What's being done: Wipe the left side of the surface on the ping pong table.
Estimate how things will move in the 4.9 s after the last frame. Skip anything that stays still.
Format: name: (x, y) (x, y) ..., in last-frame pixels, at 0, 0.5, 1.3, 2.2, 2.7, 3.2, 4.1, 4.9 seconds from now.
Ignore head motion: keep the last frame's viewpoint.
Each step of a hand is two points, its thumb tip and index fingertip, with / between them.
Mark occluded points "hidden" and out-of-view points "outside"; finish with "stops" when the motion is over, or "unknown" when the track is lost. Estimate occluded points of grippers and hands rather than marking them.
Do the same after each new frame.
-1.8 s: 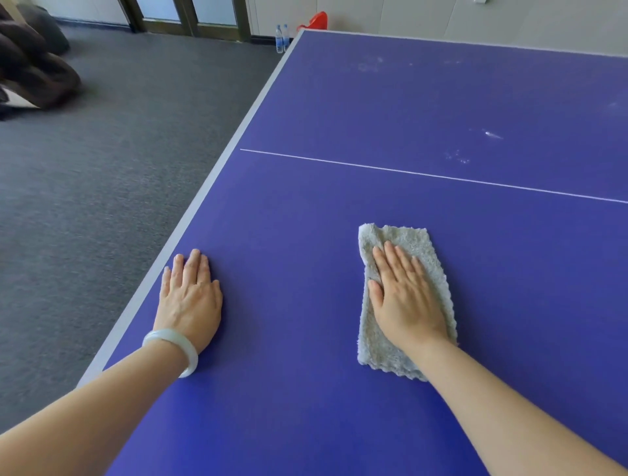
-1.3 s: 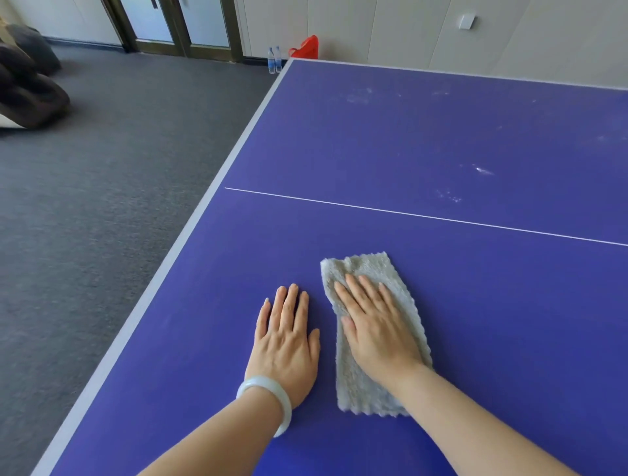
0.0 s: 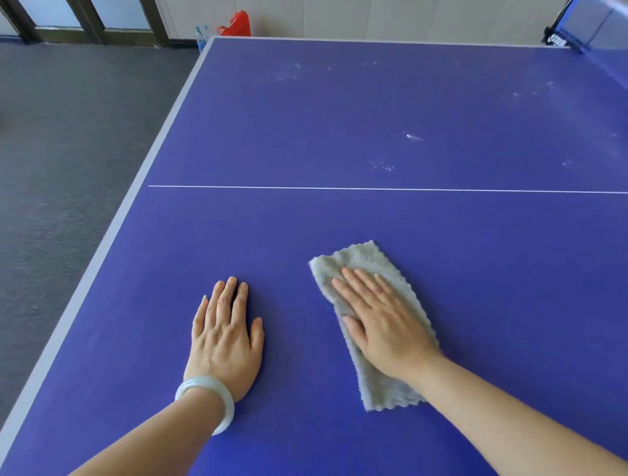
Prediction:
grey cleaning cloth: (376, 326) (381, 379) (530, 389) outside outside outside outside (505, 323)
left hand: (252, 313)/(239, 279) (252, 315)/(239, 283) (251, 315)/(240, 284) outside/(443, 450) outside/(443, 452) (523, 401)/(499, 349) (530, 378)/(494, 326) (519, 381)/(485, 336)
right hand: (348, 312)/(340, 277) (354, 364)/(343, 324) (500, 355)/(509, 318) outside/(500, 425) outside/(467, 459) outside/(577, 439) (619, 287)/(624, 259) (482, 311)/(457, 281)

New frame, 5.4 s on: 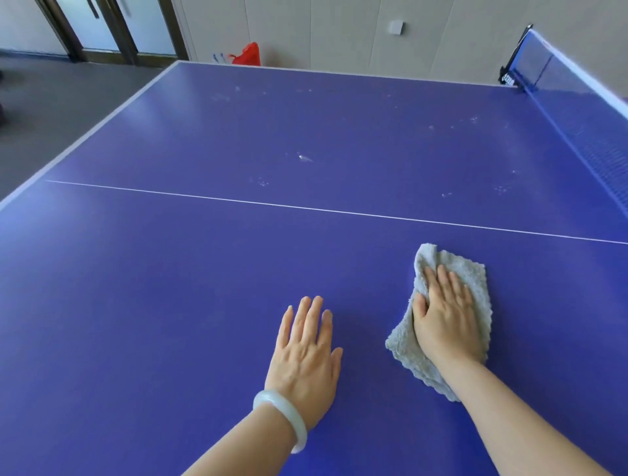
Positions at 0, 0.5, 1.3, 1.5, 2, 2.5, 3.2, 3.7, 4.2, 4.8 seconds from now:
grey cleaning cloth: (444, 320) (368, 279) (419, 301) (519, 303) (561, 356) (594, 388) (572, 303) (558, 297) outside (594, 443)
left hand: (335, 347)/(322, 317) (353, 316)/(339, 292) (357, 311)/(339, 278) (357, 311)/(338, 280) (351, 311)/(337, 279) (402, 325)/(398, 285) (505, 358)/(498, 309) (507, 358)/(503, 309) (507, 355)/(499, 308) (504, 352)/(494, 307)
right hand: (420, 293)/(434, 266) (346, 262)/(332, 241) (409, 276)/(391, 256) (508, 279)/(516, 258) (542, 327)/(555, 301) (567, 359)/(566, 324) (550, 282)/(553, 258) (535, 279)/(537, 253) outside (563, 410)/(571, 374)

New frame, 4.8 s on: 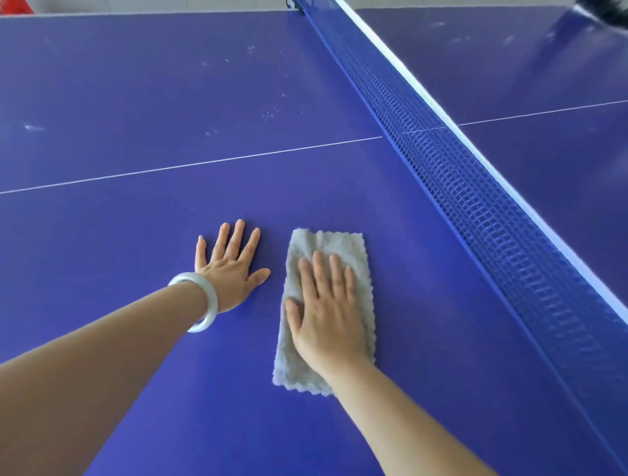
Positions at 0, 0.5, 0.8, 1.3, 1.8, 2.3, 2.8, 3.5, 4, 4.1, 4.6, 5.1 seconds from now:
grey cleaning cloth: (326, 311) (385, 320) (431, 323) (463, 363) (357, 437) outside outside outside outside outside outside outside
left hand: (264, 266)/(254, 229) (286, 380)/(264, 304) (287, 413)/(265, 304) (288, 412)/(264, 303) (283, 450)/(267, 360) outside/(249, 412) outside/(249, 410) outside/(248, 412) outside outside outside outside/(49, 459)
right hand: (296, 296)/(311, 263) (360, 301)/(376, 268) (400, 314)/(402, 276) (430, 350)/(430, 308) (329, 428)/(328, 374) outside/(317, 471) outside/(529, 460) outside outside/(287, 467) outside/(269, 449) outside/(250, 462) outside

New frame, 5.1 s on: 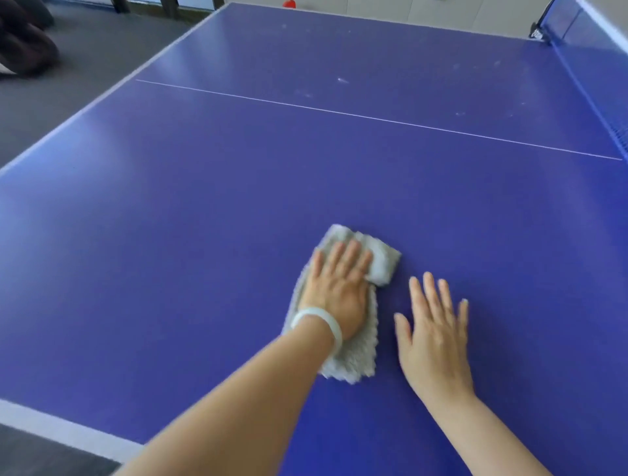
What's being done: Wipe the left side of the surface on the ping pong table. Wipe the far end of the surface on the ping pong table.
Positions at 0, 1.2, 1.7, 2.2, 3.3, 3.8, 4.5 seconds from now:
grey cleaning cloth: (339, 304) outside hidden outside outside outside outside

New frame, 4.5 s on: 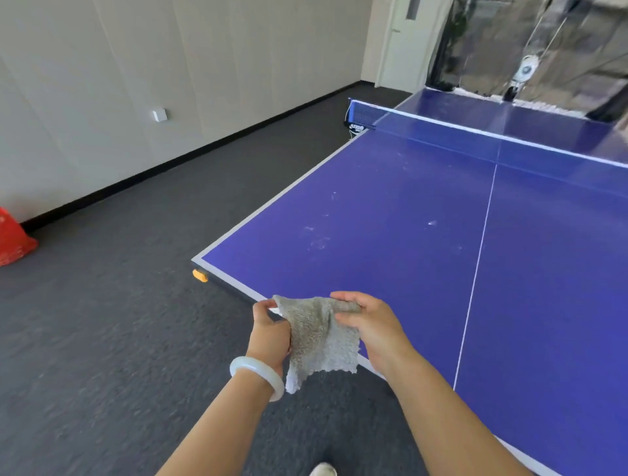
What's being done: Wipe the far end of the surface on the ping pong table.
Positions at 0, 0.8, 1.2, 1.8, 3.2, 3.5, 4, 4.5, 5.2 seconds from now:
grey cleaning cloth: (320, 337) (366, 264) (379, 282) (370, 302) (360, 322) (383, 321) (378, 314) (348, 295) (308, 294)
left hand: (292, 325)/(283, 303) (322, 242)/(322, 240) (338, 253)/(338, 254) (319, 280)/(325, 273) (318, 281)/(329, 268) (317, 281)/(329, 268) (318, 281)/(330, 267) (317, 283)/(330, 269) (255, 257)/(259, 248)
right hand: (334, 315)/(332, 292) (409, 270)/(411, 272) (436, 259)/(443, 261) (373, 281)/(400, 285) (350, 303)/(362, 288) (384, 304)/(399, 290) (381, 296)/(396, 284) (347, 277)/(366, 268) (312, 277)/(330, 271)

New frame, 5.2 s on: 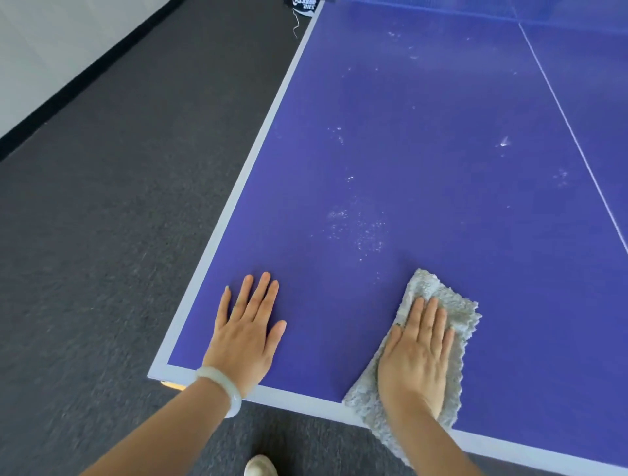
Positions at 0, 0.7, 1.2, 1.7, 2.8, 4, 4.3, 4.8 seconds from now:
grey cleaning cloth: (416, 363) (445, 325) (297, 353) (299, 357) (216, 325) (322, 317) (306, 259) (306, 287)
left hand: (280, 319)/(270, 287) (278, 319)/(269, 284) (262, 312)/(269, 280) (321, 344)/(310, 304) (210, 288)/(185, 272) (257, 246)/(257, 218) stops
right hand: (409, 326)/(429, 299) (420, 295)/(434, 264) (320, 306)/(329, 274) (370, 303)/(403, 276) (370, 302)/(405, 275) (300, 311)/(302, 291) (283, 247)/(287, 215) (282, 284)/(287, 250)

